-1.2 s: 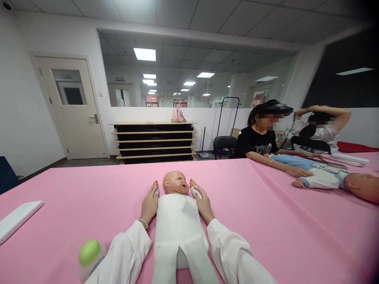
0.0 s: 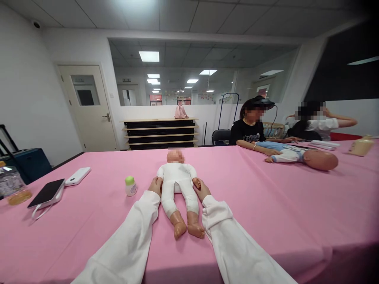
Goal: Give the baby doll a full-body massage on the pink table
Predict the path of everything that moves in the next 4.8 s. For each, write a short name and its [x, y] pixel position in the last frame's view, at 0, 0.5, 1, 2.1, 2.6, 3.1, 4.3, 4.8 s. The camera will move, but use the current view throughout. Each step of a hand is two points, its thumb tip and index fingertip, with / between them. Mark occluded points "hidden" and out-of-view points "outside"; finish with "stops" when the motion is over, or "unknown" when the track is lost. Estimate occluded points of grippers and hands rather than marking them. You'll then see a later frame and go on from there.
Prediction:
left hand: [163, 188]/[163, 180] [161, 180]/[157, 172] [162, 163]/[162, 162] [164, 165]/[163, 161] [160, 167]/[153, 160] [159, 178]/[153, 171] [157, 184]/[154, 175] [159, 170]/[156, 167]
right hand: [194, 185]/[193, 182] [195, 179]/[197, 176] [193, 163]/[193, 162] [190, 165]/[190, 158] [193, 168]/[200, 158] [196, 176]/[199, 171] [197, 177]/[198, 177] [198, 166]/[202, 166]

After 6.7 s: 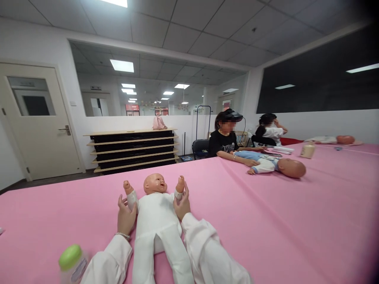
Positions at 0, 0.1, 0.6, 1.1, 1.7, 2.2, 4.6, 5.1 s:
left hand: [135, 202]/[120, 194] [135, 205]/[118, 197] [133, 228]/[126, 216] [132, 240]/[125, 224] [133, 206]/[127, 201] [134, 198]/[126, 192] [136, 207]/[133, 205] [138, 198]/[139, 194]
right hand: [175, 198]/[185, 183] [176, 201]/[186, 185] [179, 219]/[179, 209] [182, 223]/[179, 215] [181, 192]/[183, 191] [176, 190]/[177, 181] [175, 198]/[177, 191] [175, 190]/[177, 181]

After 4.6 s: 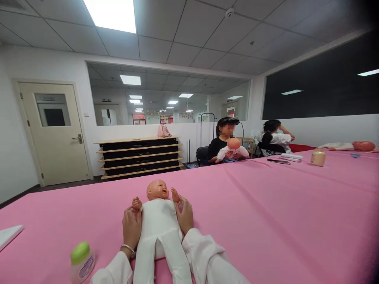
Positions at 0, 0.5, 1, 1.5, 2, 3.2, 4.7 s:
baby doll with white cloth body: [158, 233] [159, 230] [160, 232] [161, 231] [159, 225] [159, 231] [162, 238]
left hand: [140, 210]/[137, 209] [142, 203]/[143, 199] [142, 203]/[144, 198] [142, 202]/[144, 198] [142, 203]/[140, 196] [132, 235]/[129, 223] [142, 203]/[143, 198]
right hand: [177, 203]/[179, 196] [177, 196]/[179, 187] [177, 195]/[176, 186] [176, 194]/[175, 187] [177, 197]/[181, 188] [181, 219]/[180, 211] [175, 196]/[175, 189]

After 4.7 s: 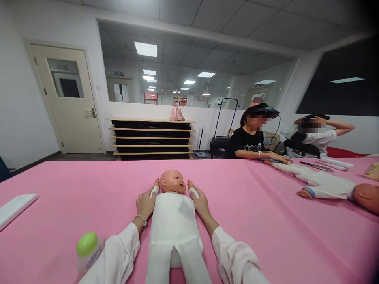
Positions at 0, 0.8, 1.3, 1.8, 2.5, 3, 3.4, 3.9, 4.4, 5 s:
baby doll with white cloth body: [174, 235] [171, 235] [170, 231] [172, 234] [174, 228] [174, 219] [174, 215] [173, 215] [172, 225] [172, 228]
left hand: [154, 192]/[155, 187] [147, 208]/[135, 194] [143, 239]/[143, 225] [142, 235]/[142, 221] [152, 191]/[152, 185] [153, 192]/[154, 185] [154, 193]/[156, 185] [153, 192]/[154, 183] [136, 205]/[114, 205] [131, 204]/[114, 206]
right hand: [192, 191]/[191, 182] [197, 213]/[208, 196] unknown

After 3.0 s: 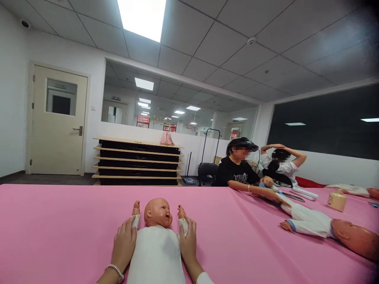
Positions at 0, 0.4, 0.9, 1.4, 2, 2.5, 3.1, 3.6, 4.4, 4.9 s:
baby doll with white cloth body: [156, 265] [156, 258] [156, 258] [153, 273] [153, 277] [152, 275] [152, 279] [152, 281] [151, 281] [153, 277]
left hand: [134, 227]/[136, 217] [135, 227]/[138, 218] [135, 226]/[136, 215] [111, 245]/[83, 246] [105, 243]/[81, 248] [139, 236]/[146, 219] [138, 235]/[143, 218] [123, 229]/[116, 222] [121, 236]/[105, 229] [114, 247]/[91, 244]

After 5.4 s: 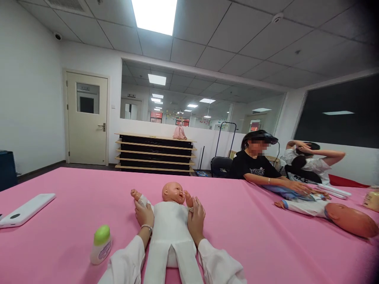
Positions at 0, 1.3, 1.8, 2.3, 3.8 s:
left hand: [148, 202]/[137, 197] [156, 207]/[165, 197] unknown
right hand: [192, 210]/[192, 198] [186, 211]/[179, 202] [204, 207]/[213, 202] [205, 215]/[209, 210] [185, 215]/[177, 205]

